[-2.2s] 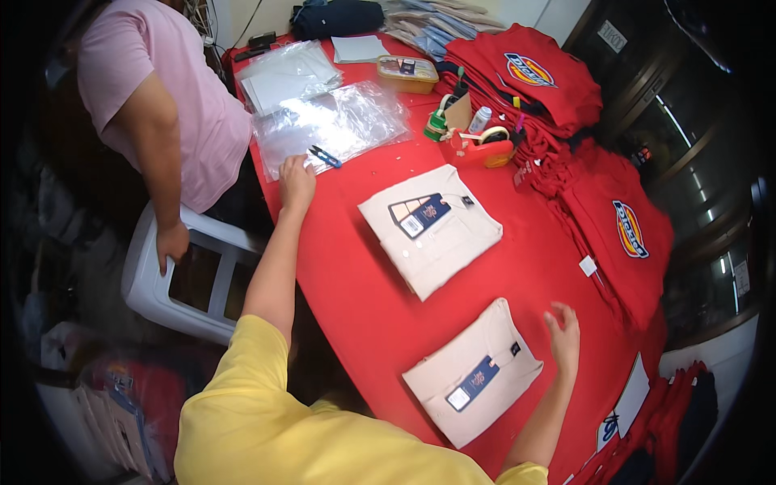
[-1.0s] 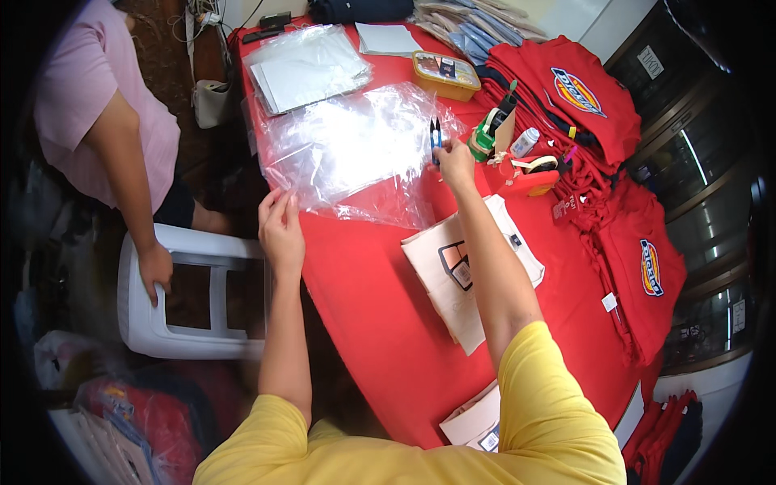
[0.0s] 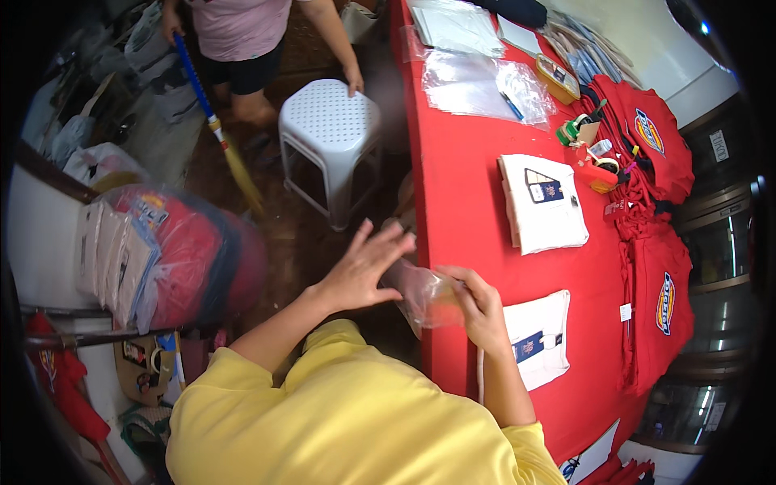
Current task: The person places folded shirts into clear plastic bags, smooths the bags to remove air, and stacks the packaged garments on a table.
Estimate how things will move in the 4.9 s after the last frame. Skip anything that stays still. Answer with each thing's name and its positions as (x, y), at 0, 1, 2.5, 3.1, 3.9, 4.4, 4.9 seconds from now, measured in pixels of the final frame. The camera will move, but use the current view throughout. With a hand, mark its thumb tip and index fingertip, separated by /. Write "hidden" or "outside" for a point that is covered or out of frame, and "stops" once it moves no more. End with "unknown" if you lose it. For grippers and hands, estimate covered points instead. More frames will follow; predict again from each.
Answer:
clear plastic bag: (424, 295) (386, 455) (407, 400) (392, 462) (373, 453) (356, 456) (389, 470)
left hand: (394, 300)/(411, 237) (362, 447)/(364, 439) (403, 414)/(402, 381) (367, 460)/(370, 453) (365, 445)/(369, 435) (383, 449)/(398, 441) (389, 421)/(396, 430)
right hand: (457, 283)/(443, 269) (389, 439)/(377, 414) (385, 421)/(397, 385) (407, 481)/(406, 456) (376, 451)/(379, 442) (372, 474)/(375, 469) outside

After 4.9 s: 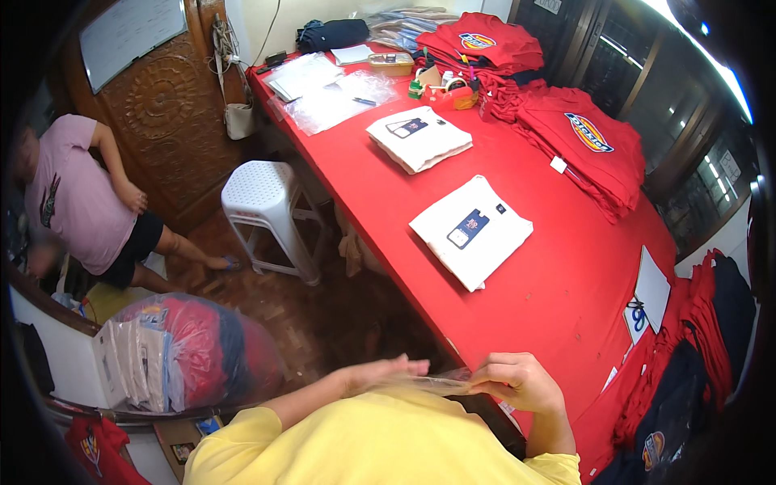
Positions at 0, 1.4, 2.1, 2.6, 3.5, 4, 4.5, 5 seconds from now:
clear plastic bag: (424, 386) (407, 275) (430, 278) (448, 266) (456, 260) (475, 248) (476, 227) (489, 230)
folded beige shirt with navy tag: (472, 230) (472, 230) (472, 230) (472, 230) (472, 230) (488, 237) (484, 224) (493, 216)
left hand: (405, 353)/(427, 370) (423, 214)/(420, 216) (440, 219)/(441, 219) (453, 206)/(453, 204) (466, 206)/(464, 202) (529, 198)/(524, 188) (515, 272)/(521, 267) (510, 298)/(522, 289)
right hand: (473, 388)/(474, 382) (471, 291)/(473, 291) (502, 286)/(503, 287) (516, 264)/(517, 265) (514, 249)/(517, 244) (547, 249)/(547, 247) (521, 281)/(510, 281) (497, 267)/(496, 264)

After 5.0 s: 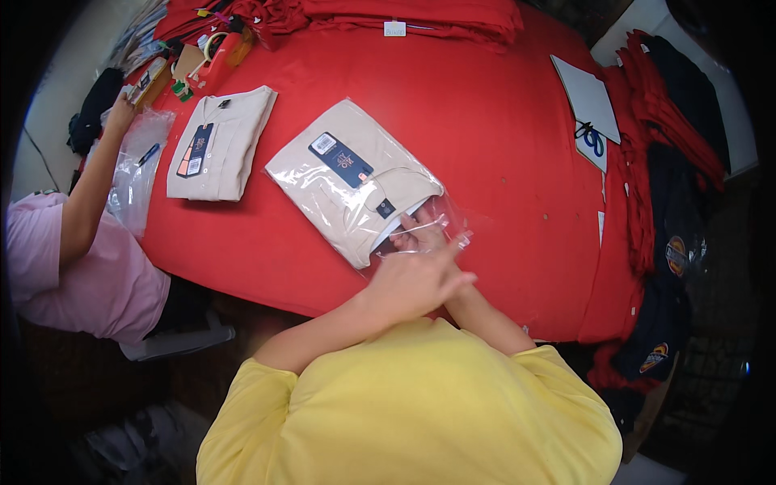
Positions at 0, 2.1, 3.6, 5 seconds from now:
clear plastic bag: (364, 190) (413, 185) (414, 175) (412, 151)
folded beige shirt with navy tag: (354, 182) (412, 160) (415, 147) (413, 151)
left hand: (448, 265)/(453, 242) (369, 221)/(374, 206) (369, 246)/(399, 218) (376, 182)/(377, 180)
right hand: (405, 215)/(402, 206) (404, 191)/(391, 176) (373, 133)/(390, 98) (469, 157)/(469, 159)

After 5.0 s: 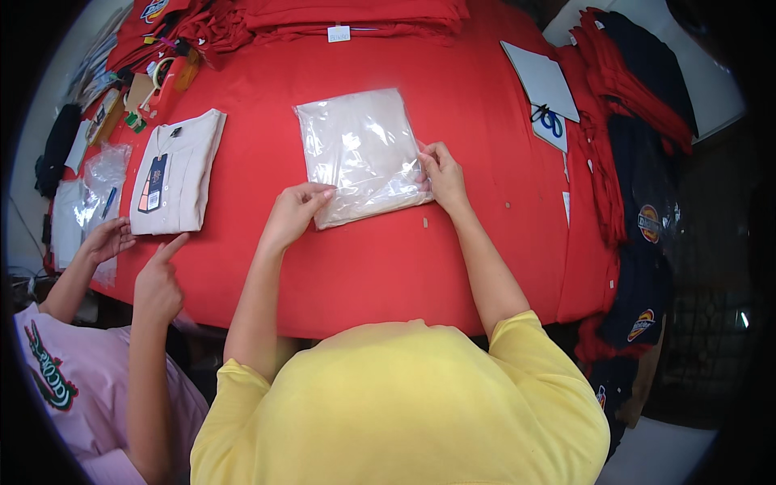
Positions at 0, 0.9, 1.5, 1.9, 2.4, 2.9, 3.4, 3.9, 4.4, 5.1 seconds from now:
clear plastic bag: (364, 158) (358, 154) (361, 155) (358, 149) stops
folded beige shirt with navy tag: (364, 158) (358, 155) (360, 155) (358, 149) stops
left hand: (330, 194)/(332, 191) (318, 180)/(292, 164) (316, 179)/(306, 172) (318, 178)/(312, 150) (313, 186)/(310, 163) (336, 193)/(334, 168) (337, 193)/(333, 169) (321, 187)/(314, 161) (112, 247)/(105, 238) (144, 167)/(134, 175)
right hand: (422, 156)/(423, 158) (411, 160)/(414, 151) (410, 155)/(415, 156) (410, 146)/(415, 138) (360, 187)/(352, 165) (350, 185)/(343, 164) (350, 184)/(342, 163) (350, 184)/(342, 164) (355, 182)/(346, 163) (359, 182)/(349, 162)

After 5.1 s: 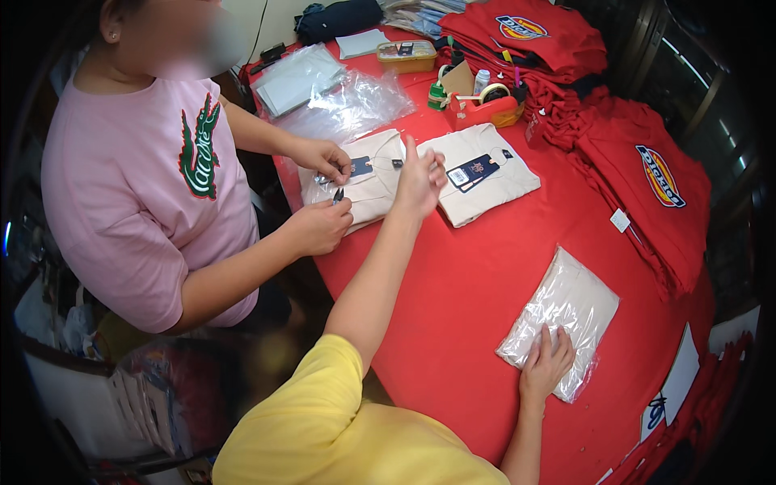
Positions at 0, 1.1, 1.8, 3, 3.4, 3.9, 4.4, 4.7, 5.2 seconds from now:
left hand: (428, 150)/(406, 138) (505, 353)/(524, 341) (534, 351)/(551, 329) (540, 356)/(558, 333) (545, 352)/(561, 331) (513, 351)/(522, 308) (515, 353)/(531, 323) (514, 354)/(529, 324) (509, 353)/(525, 323)
right hand: (537, 346)/(547, 327) (539, 345)/(554, 328) (553, 362)/(572, 345) (577, 353)/(588, 357) (582, 360)/(592, 353) (560, 355)/(584, 350) (547, 331)/(594, 325) (563, 340)/(603, 332) (578, 345)/(601, 332)

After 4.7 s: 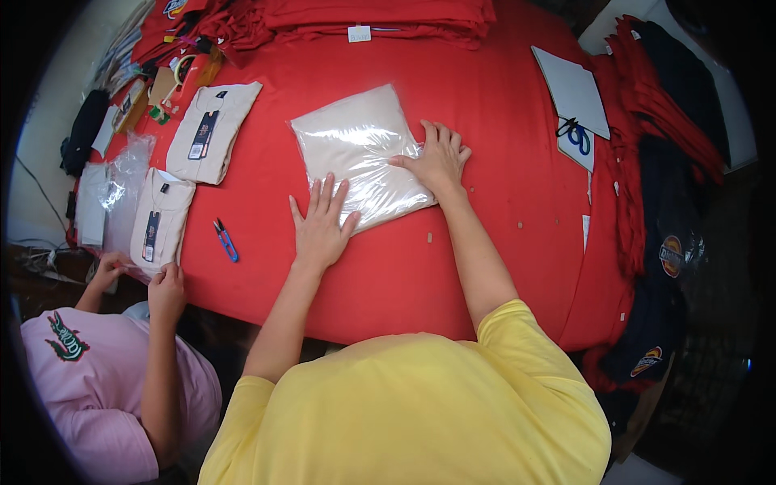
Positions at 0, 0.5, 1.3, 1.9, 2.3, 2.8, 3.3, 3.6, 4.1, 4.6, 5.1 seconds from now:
clear plastic bag: (366, 159) (365, 161) (357, 166) (355, 180) (350, 183) (357, 188) (354, 193) (351, 193) stops
folded beige shirt with navy tag: (366, 159) (365, 161) (357, 166) (353, 180) (350, 183) (357, 188) (354, 193) (351, 193) stops
left hand: (356, 213)/(343, 181) (352, 216)/(339, 184) (390, 202)/(377, 168) (377, 227)/(346, 192) (379, 231)/(351, 196) (299, 212)/(278, 193) (141, 155)/(122, 160) (178, 178)/(165, 187) (165, 194)/(152, 198) (371, 234)/(363, 209) (363, 235)/(350, 206)
right hand: (391, 162)/(427, 121) (415, 152)/(426, 122) (410, 176)/(416, 156) (369, 181)/(386, 152) (390, 176)/(412, 150) (396, 172)/(398, 163) (400, 171)/(396, 167) (400, 170)/(395, 167) (400, 167)/(395, 164) (382, 219)/(373, 202) (397, 195)/(398, 183)

